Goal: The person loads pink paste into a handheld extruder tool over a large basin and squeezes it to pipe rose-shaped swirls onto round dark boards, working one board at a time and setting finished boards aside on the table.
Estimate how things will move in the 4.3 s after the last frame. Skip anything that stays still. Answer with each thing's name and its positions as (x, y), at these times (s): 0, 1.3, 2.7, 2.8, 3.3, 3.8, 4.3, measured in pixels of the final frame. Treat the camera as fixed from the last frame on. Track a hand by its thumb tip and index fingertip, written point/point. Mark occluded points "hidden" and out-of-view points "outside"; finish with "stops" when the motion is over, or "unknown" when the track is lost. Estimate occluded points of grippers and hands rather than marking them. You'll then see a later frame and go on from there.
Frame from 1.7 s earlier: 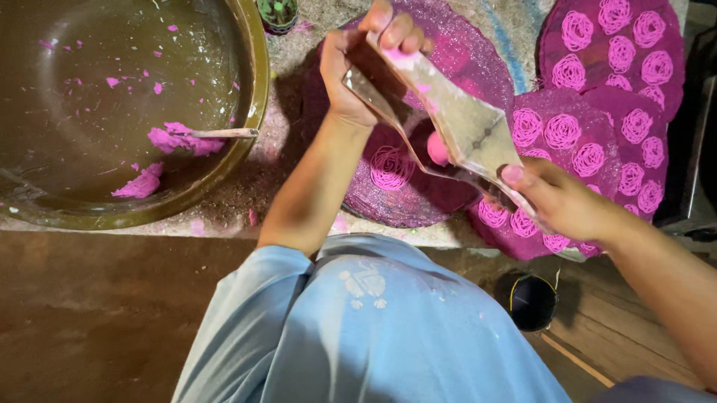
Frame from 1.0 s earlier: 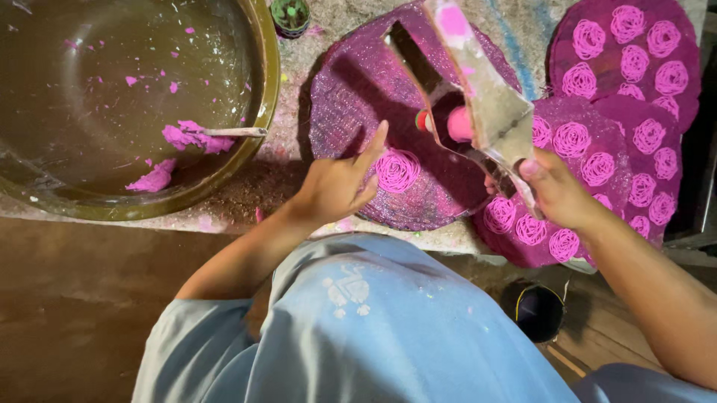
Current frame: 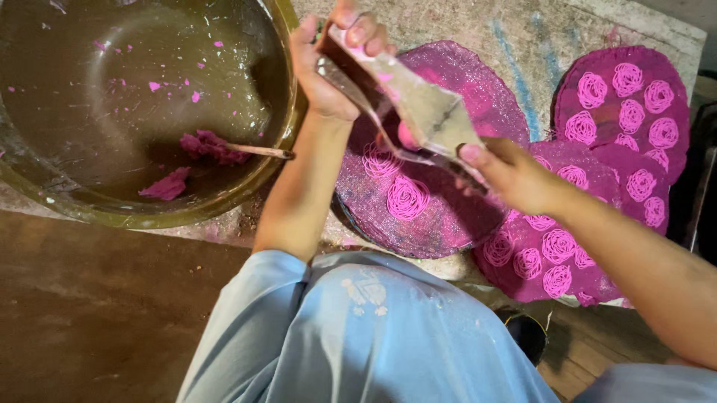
wooden lever extruder press: (414, 118) (442, 116) (452, 31) (461, 24) (488, 74) (495, 55) (503, 38)
left hand: (311, 25)/(342, 34) (331, 6)/(396, 3) outside/(410, 22) (395, 24)/(399, 12) outside outside outside
right hand: (470, 150)/(459, 173) (492, 133)/(469, 168) (494, 67)/(484, 98) (498, 64)/(486, 92) (535, 99)/(504, 137) (525, 78)/(515, 110) (540, 67)/(536, 97)

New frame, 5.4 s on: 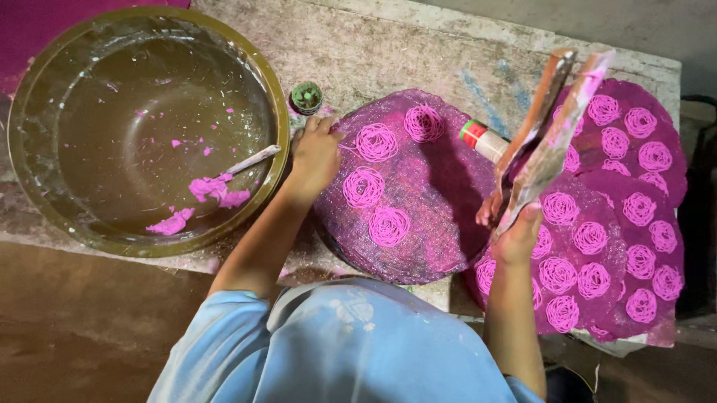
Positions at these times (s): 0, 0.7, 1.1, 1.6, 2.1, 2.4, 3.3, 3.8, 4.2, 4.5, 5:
wooden lever extruder press: (536, 157) (557, 178) (443, 161) (436, 149) (440, 140) (449, 139) (338, 208) (162, 318) (153, 199) (100, 169) (89, 172)
metal knife spatula: (241, 167) (241, 167) (241, 167) (241, 167) (241, 167) (241, 167) (241, 167) (241, 167) (233, 177) (225, 186) (214, 200)
left hand: (339, 149)/(345, 134) (365, 136)/(367, 134) (396, 74)/(416, 85) (377, 78)/(383, 99) (394, 63)/(403, 82) (403, 108)/(433, 125) (367, 229)/(377, 194) (143, 292)/(160, 280) (102, 246)/(143, 233) (115, 180)/(90, 157) (110, 177)/(67, 147)
right hand: (541, 210)/(499, 202) (560, 238)/(516, 228) (486, 178)/(477, 210) (464, 162)/(477, 186) (479, 158)/(488, 181) (488, 162)/(487, 186) (413, 251)/(430, 206) (233, 321)/(252, 290) (208, 114)/(187, 114) (270, 169)/(262, 160) (257, 206)/(253, 202)

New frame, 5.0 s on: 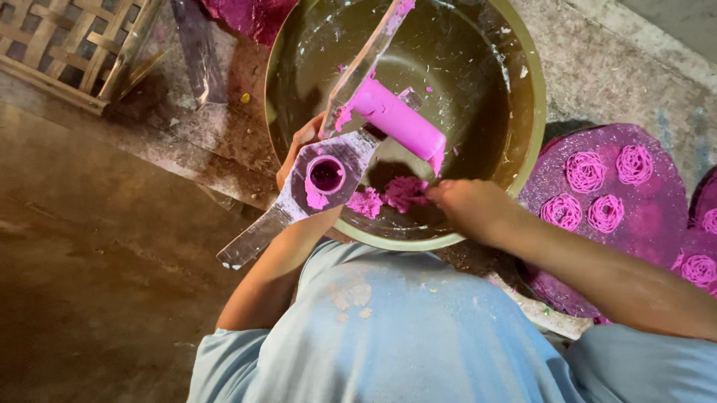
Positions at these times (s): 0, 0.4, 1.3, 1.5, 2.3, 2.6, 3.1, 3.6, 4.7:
wooden lever extruder press: (347, 146) (348, 149) (343, 108) (381, 127) (386, 74) (399, 101) (390, 111) (389, 110) (356, 70)
metal knife spatula: (423, 194) (451, 183) (467, 200) (475, 159) (490, 143) (477, 112) (445, 139) (471, 131) (472, 109)
left hand: (364, 155)/(337, 113) (366, 154)/(338, 111) (352, 129)/(337, 83) (376, 146)/(370, 81) (382, 119)/(377, 93) (392, 129)/(392, 107) (377, 142)/(378, 112) (381, 132)/(386, 100) (350, 93)/(350, 41)
right hand: (447, 205)/(435, 197) (477, 190)/(472, 189) (485, 218)/(465, 203) (490, 170)/(467, 165) (524, 146)/(515, 126) (524, 128)/(517, 119) (468, 157)/(451, 138) (499, 140)/(499, 131) (499, 124)/(504, 122)

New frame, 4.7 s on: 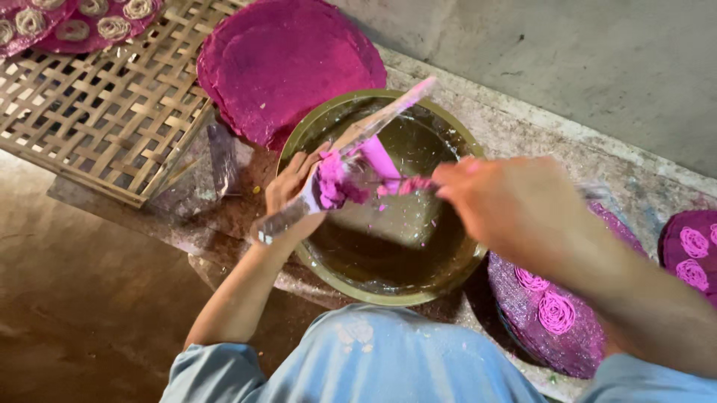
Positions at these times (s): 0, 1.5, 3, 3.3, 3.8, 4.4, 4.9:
wooden lever extruder press: (342, 166) (330, 136) (650, 324) (681, 386) (647, 353) (676, 349) (648, 328)
metal knife spatula: (423, 184) (381, 216) (382, 224) stops
left hand: (338, 182)/(336, 147) (326, 161)/(311, 118) (605, 359)/(630, 324) (631, 286)/(685, 263) (607, 252)/(624, 260) (624, 247)/(644, 257) (594, 275)/(589, 288)
right hand: (444, 192)/(449, 191) (398, 232)/(389, 214) outside/(663, 343) outside outside (713, 394)/outside (707, 381)/(665, 385)

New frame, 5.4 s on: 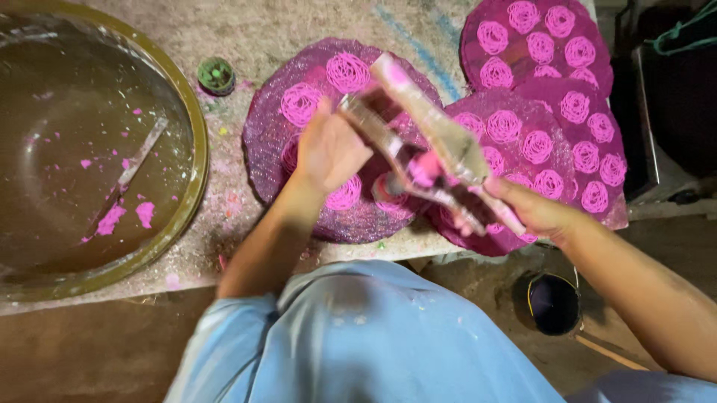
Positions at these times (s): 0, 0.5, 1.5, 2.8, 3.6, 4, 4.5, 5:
wooden lever extruder press: (431, 157) (408, 118) (421, 104) (400, 63) (434, 39) (450, 118) (455, 96) (456, 81)
left hand: (340, 115)/(385, 92) (321, 48)/(343, 52) (386, 71)/(408, 96) outside (381, 37)/(382, 30) (363, 25)/(399, 36) (363, 11)/(388, 37) (373, 1)/(404, 12)
right hand: (490, 180)/(456, 200) (458, 137)/(457, 177) (467, 126)/(465, 150) (444, 77)/(453, 116) (469, 64)/(465, 88) (500, 123)/(485, 162) (491, 109)/(497, 139) (498, 96)/(507, 122)

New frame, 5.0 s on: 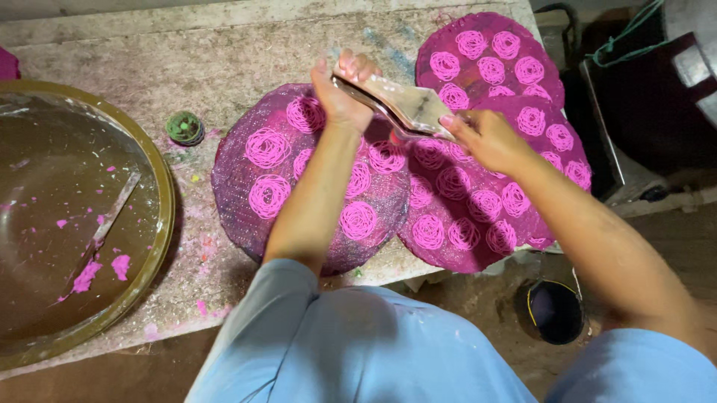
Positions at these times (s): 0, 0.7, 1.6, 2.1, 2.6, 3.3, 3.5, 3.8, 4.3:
wooden lever extruder press: (406, 112) (439, 91) (298, 105) (259, 32) (199, 47) (202, 52) stops
left hand: (319, 50)/(347, 57) (347, 148)/(343, 103) outside outside outside (243, 237)/(222, 206) (244, 229)/(223, 205) (240, 228)/(226, 207) (237, 227)/(231, 204)
right hand: (448, 121)/(463, 143) (470, 123)/(456, 144) (308, 155)/(274, 165) (242, 80)/(246, 103) (172, 65)/(201, 42) (383, 115)/(381, 103) (379, 115)/(379, 106) (372, 110)/(377, 97) (372, 94)/(378, 91)

